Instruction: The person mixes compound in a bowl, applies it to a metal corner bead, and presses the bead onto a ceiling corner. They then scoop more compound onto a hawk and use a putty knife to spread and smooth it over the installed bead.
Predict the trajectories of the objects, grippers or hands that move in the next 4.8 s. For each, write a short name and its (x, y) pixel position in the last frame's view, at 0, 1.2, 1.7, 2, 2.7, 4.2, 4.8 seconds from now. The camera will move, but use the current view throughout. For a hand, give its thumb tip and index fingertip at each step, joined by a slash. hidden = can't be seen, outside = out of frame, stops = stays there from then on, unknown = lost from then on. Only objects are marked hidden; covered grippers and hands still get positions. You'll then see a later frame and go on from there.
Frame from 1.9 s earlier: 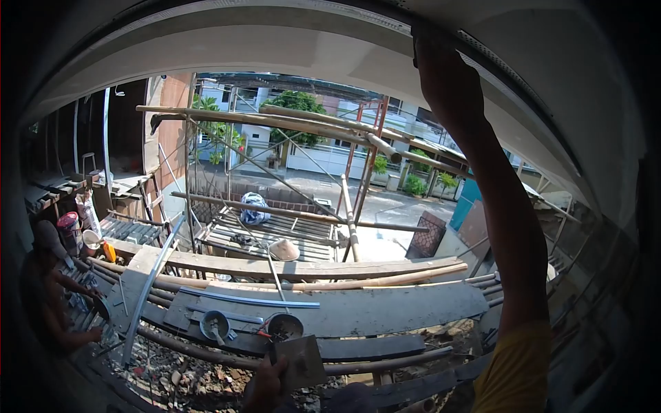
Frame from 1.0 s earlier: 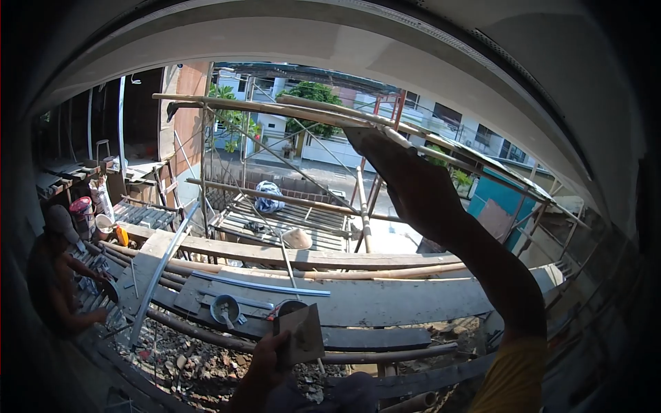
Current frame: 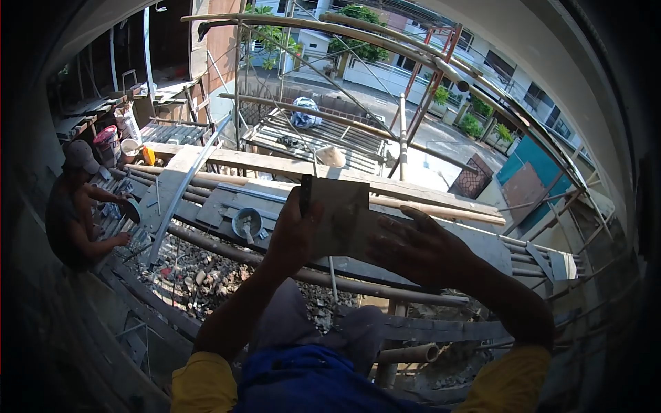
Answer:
wide metal scraper with black grip: (336, 217) (322, 256) (322, 260) (325, 264) (333, 262) (321, 260) (298, 281)
narrow metal scraper with black grip: (372, 237) hidden hidden outside (554, 50) (456, 228) hidden
left hand: (320, 203)/(320, 192) (305, 245)/(308, 233) (304, 250)/(310, 239) (308, 253)/(313, 244) (318, 250)/(326, 242) (309, 270)/(312, 259) (288, 279)/(276, 271)

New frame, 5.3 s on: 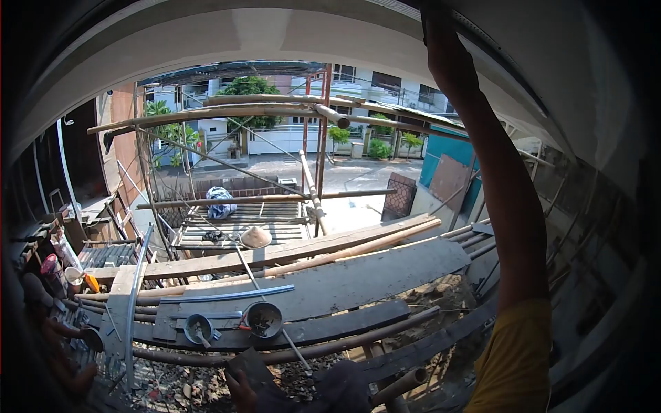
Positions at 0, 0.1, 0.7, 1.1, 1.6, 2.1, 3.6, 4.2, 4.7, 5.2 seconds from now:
narrow metal scraper with black grip: (434, 18) (435, 19) (442, 17) (445, 22) (421, 17) (402, 18) (385, 12) (424, 14) (397, 6) (387, 5)
right hand: (438, 38)/(430, 8) (439, 41)/(430, 10) (449, 38)/(441, 13) (454, 30)/(435, 5) (428, 45)/(426, 19) (406, 26)/(410, 0) (388, 22)/outside (420, 28)/(427, 10) (399, 27)/outside (388, 30)/(391, 3)

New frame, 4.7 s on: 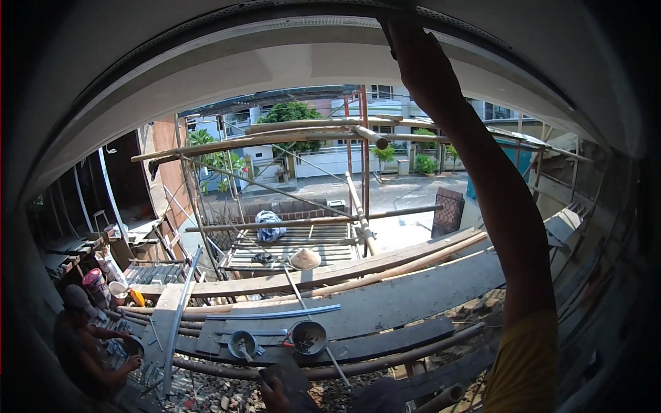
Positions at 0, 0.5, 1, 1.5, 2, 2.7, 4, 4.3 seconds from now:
wide metal scraper with black grip: (285, 376) (281, 379) (287, 372) (252, 354) (272, 360) (293, 353) (305, 356) (295, 352)
narrow metal scraper with black grip: (396, 29) (386, 30) (302, 171) (316, 248) (295, 40) (394, 32) (354, 332) (366, 336)
left hand: (278, 376)/(270, 372) (272, 379)/(264, 373) (290, 385)/(285, 370) (241, 361)/(250, 354) (262, 360)/(269, 357) (287, 358)/(293, 361) (288, 356)/(297, 341) (296, 364)/(291, 355)
right hand: (402, 49)/(391, 21) (392, 54)/(388, 28) (341, 201)/(307, 176) (336, 267)/(310, 259) (330, 47)/(300, 28) (433, 37)/(394, 19) (373, 342)/(351, 342) (374, 342)/(370, 336)

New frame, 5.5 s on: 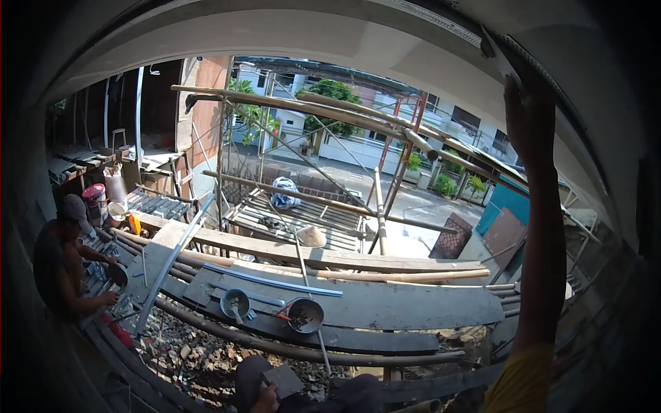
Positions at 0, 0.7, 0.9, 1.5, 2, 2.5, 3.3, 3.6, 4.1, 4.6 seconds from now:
wide metal scraper with black grip: (282, 381) (283, 382) (284, 382) (275, 377) (260, 369) (241, 370) (220, 350) (247, 317) (318, 267) (316, 272)
narrow metal scraper with black grip: (498, 54) (421, 6) (418, 8) (339, 125) (322, 360) (382, 371) (407, 390) (415, 387) (419, 383) (287, 316)
left hand: (276, 384)/(275, 376) (275, 383)/(276, 378) (275, 381)/(276, 376) (266, 376)/(267, 373) (247, 366)/(256, 358) (225, 367)/(236, 363) (212, 349)/(220, 343) (239, 315)/(245, 308) (308, 263)/(314, 263) (307, 267)/(312, 280)
right hand: (508, 79)/(506, 57) (423, 24)/(424, 14) (410, 20)/(424, 6) (362, 160)/(341, 126) (336, 367)/(319, 360) (388, 367)/(384, 364) (410, 393)/(414, 391) (415, 392)/(420, 391) (420, 379)/(424, 383) (284, 313)/(284, 307)

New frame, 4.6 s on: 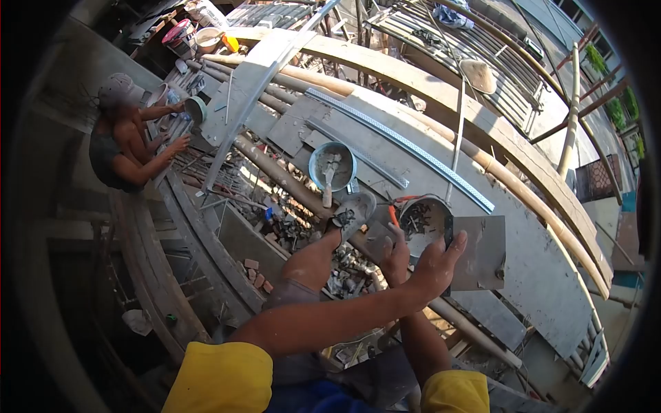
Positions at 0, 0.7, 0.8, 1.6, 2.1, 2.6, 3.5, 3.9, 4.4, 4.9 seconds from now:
wide metal scraper with black grip: (475, 253) (433, 207) (425, 201) (483, 239) (486, 238) (484, 238) (478, 229) (481, 236) (456, 289) (395, 307)
narrow metal scraper with black grip: (389, 248) hidden hidden (498, 299) (474, 289) hidden hidden hidden hidden hidden
small blue compound bowl with spatula: (333, 166) (335, 167) (345, 168) (476, 279) stops
left hand: (465, 236)/(457, 253) (417, 198)/(420, 208) (401, 191)/(411, 196) (470, 225)/(476, 226) (475, 226)/(480, 228) (463, 218)/(474, 232) (455, 212)/(458, 243) (459, 216)/(461, 231) (446, 269)/(444, 257) (390, 293)/(392, 296)
right hand: (387, 241)/(393, 227) (357, 161)/(357, 164) (365, 167)/(367, 169) (492, 299)/(498, 298) (473, 289)/(479, 294) (485, 268)/(496, 271) (476, 275)/(477, 277) (458, 259)/(460, 256) (417, 308)/(422, 294) (418, 340)/(424, 320)

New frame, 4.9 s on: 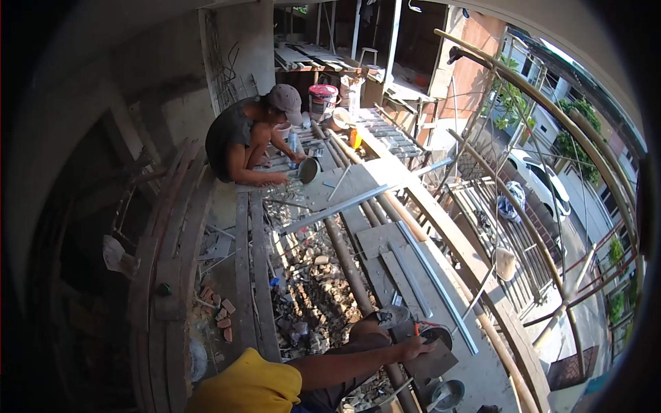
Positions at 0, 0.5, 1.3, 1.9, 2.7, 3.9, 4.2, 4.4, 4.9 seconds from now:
wide metal scraper with black grip: (432, 359) (398, 351) (465, 357) (476, 350) (477, 357) (476, 357) (476, 361) (474, 365) (478, 370)
narrow metal scraper with black grip: hidden hidden hidden (502, 382) (481, 394) hidden hidden hidden hidden
left hand: (436, 348)/(429, 355) (405, 336)/(392, 335) (467, 343)/(468, 353) (476, 338)/(480, 344) (481, 346)/(482, 347) (481, 351)/(483, 353) (480, 356)/(482, 357) (480, 359)/(481, 361) (485, 363)/(480, 366)
right hand: (451, 367)/(450, 364) (455, 374)/(453, 370) (474, 378)/(471, 373) (497, 390)/(504, 388) (473, 410)/(480, 397) unknown

